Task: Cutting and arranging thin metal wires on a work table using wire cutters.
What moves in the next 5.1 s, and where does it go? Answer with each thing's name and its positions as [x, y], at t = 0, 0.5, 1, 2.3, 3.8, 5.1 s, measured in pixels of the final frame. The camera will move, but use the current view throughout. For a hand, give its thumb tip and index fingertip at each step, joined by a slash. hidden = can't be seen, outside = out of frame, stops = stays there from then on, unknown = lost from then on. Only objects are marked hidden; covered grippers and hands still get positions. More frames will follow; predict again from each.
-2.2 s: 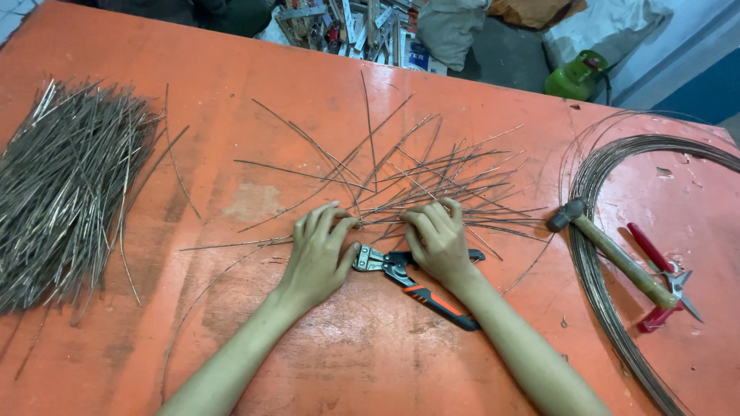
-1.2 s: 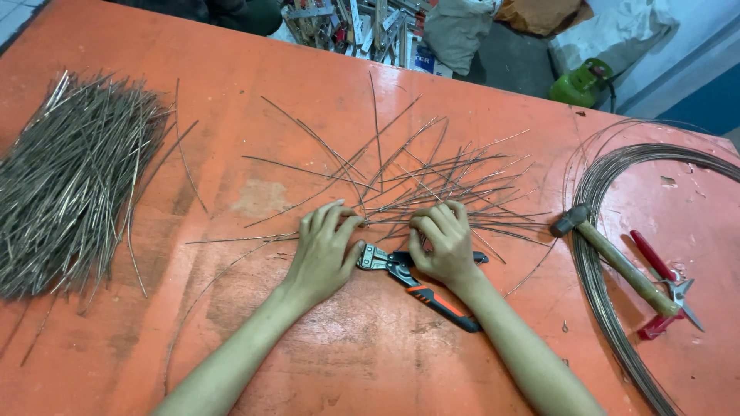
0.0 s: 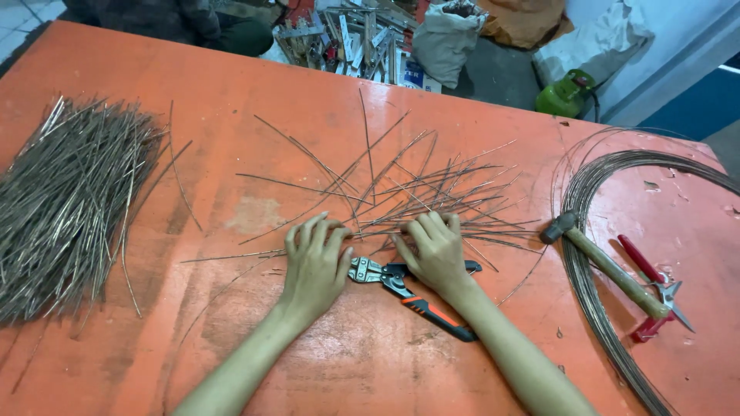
left hand: [351, 249]/[350, 235] [360, 261]/[358, 256] [352, 261]/[357, 248] [350, 256]/[348, 250] [349, 258]/[349, 247] [348, 255]/[344, 243]
right hand: [392, 234]/[403, 231] [383, 247]/[394, 247] [389, 244]/[390, 243] [390, 239]/[391, 240] [390, 240]/[391, 241] [387, 227]/[392, 220]

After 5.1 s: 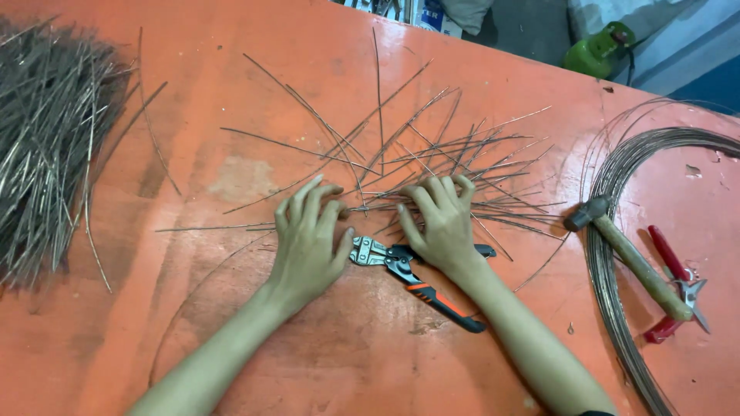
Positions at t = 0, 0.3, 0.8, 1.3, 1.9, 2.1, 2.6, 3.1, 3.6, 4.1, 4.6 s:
long curved thin wire: [215, 266] [220, 266] [220, 268] [214, 266] [209, 270] [223, 276] [244, 281] stops
left hand: [350, 232]/[345, 219] [352, 244]/[349, 236] [346, 230]/[345, 208] [339, 226]/[339, 217] [320, 231]/[321, 206] [315, 230]/[316, 211] [334, 235]/[335, 219] [345, 237]/[340, 214] [344, 232]/[343, 215] [333, 224]/[333, 213] [337, 226]/[338, 218]
right hand: [397, 204]/[403, 196] [400, 217]/[415, 222] [406, 204]/[410, 190] [404, 203]/[415, 202] [422, 186]/[432, 198] [449, 173]/[459, 185] [406, 192]/[422, 183] [404, 194]/[420, 166] [397, 196]/[429, 143] [408, 188]/[436, 157] [403, 194]/[440, 143]

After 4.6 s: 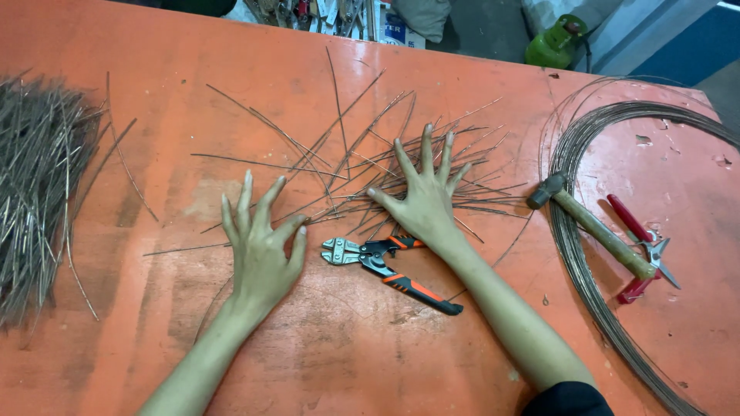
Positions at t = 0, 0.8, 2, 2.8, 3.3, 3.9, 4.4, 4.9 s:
long curved thin wire: [225, 285] [224, 291] [243, 271] stops
left hand: [305, 228]/[306, 220] [305, 231]/[309, 223] [341, 213]/[339, 208] [332, 212]/[339, 204] [326, 217]/[338, 202] [318, 220]/[339, 200] stops
right hand: [366, 192]/[394, 141] [358, 201]/[399, 125] [360, 198]/[403, 129] [358, 199]/[399, 133] [357, 202]/[388, 135] [358, 202]/[391, 133] [355, 199]/[396, 125] [357, 199]/[395, 126]

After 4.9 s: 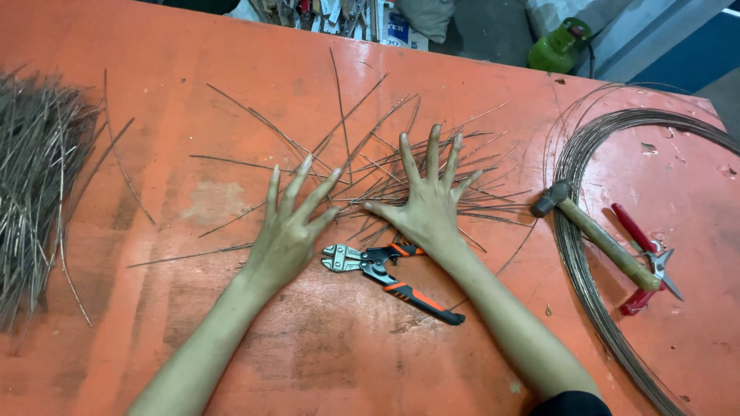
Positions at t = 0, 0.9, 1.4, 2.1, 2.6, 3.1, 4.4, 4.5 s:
orange and black wire cutters: [385, 273] [385, 273] [385, 273] [385, 273] [385, 273] [385, 273] [401, 249] [395, 261]
long curved thin wire: [240, 273] [239, 273] [239, 272] [239, 272] [239, 272] [238, 272] [212, 306] [212, 308]
left hand: [315, 222]/[339, 208] [314, 221]/[338, 208] [311, 222]/[338, 206] [316, 221]/[338, 207] [319, 219]/[339, 209] [315, 217]/[334, 207] [317, 216]/[320, 207] [318, 216]/[319, 208]
right hand: [359, 206]/[400, 132] [363, 203]/[396, 137] [362, 203]/[405, 132] [362, 203]/[403, 134] [362, 204]/[401, 134] [367, 197]/[393, 142] [424, 284]/[413, 269] [419, 304]/[388, 285]

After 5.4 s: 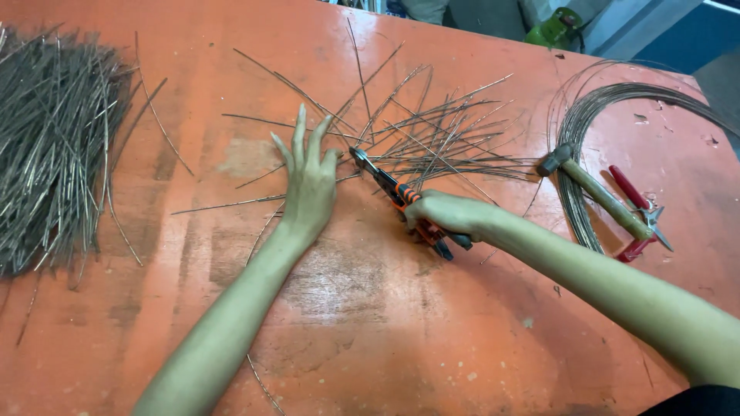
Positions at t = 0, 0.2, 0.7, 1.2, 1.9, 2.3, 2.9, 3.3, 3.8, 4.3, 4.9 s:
orange and black wire cutters: [402, 196] [398, 195] [404, 212] [407, 212] [412, 229] stops
long curved thin wire: [253, 247] [253, 248] [254, 249] [252, 248] [257, 259] [262, 262] [325, 297] [368, 294] [467, 324] [540, 308] [524, 302]
left hand: [338, 159]/[338, 157] [344, 159]/[338, 159] [351, 167]/[349, 167] [334, 162]/[329, 159] [355, 177]/[355, 171] [361, 182]/[366, 174] [368, 210]/[361, 202] [382, 184]/[373, 179] [357, 160]/[362, 127] [390, 193]/[358, 167] [395, 189]/[374, 184]
right hand: [406, 229]/[409, 229] [400, 224]/[401, 220] [402, 244]/[400, 234] [422, 245]/[425, 215] [405, 194]/[412, 170] [372, 183]/[372, 167] [424, 160]/[438, 158] [416, 185]/[422, 161] [399, 249]/[394, 228] [434, 223]/[421, 221] [422, 215]/[410, 209]

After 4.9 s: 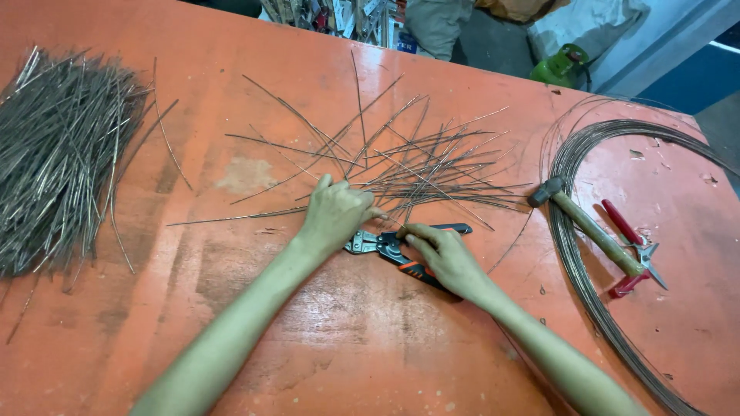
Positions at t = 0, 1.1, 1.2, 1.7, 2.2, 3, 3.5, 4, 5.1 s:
long curved thin wire: [502, 332] [496, 344] [495, 343] [506, 355] [490, 350] hidden hidden hidden [414, 358]
short straight wire piece: [310, 172] [301, 172] [300, 179] [314, 188] [324, 191] [334, 195] [323, 193] [322, 189] [368, 206]
left hand: [384, 212]/[364, 207] [357, 203]/[351, 202] [361, 200]/[353, 202] [362, 211]/[359, 208] [346, 208]/[342, 204] [325, 196]/[323, 194] [307, 191]/[311, 189] [308, 186]/[312, 182] [352, 204]/[361, 180]
right hand: [406, 239]/[396, 233] [400, 235]/[393, 224] [403, 233]/[393, 222] [394, 233]/[390, 226] [380, 228]/[375, 227] [387, 234]/[384, 231] [384, 232]/[381, 233] [388, 230]/[384, 225] [378, 248]/[378, 240]

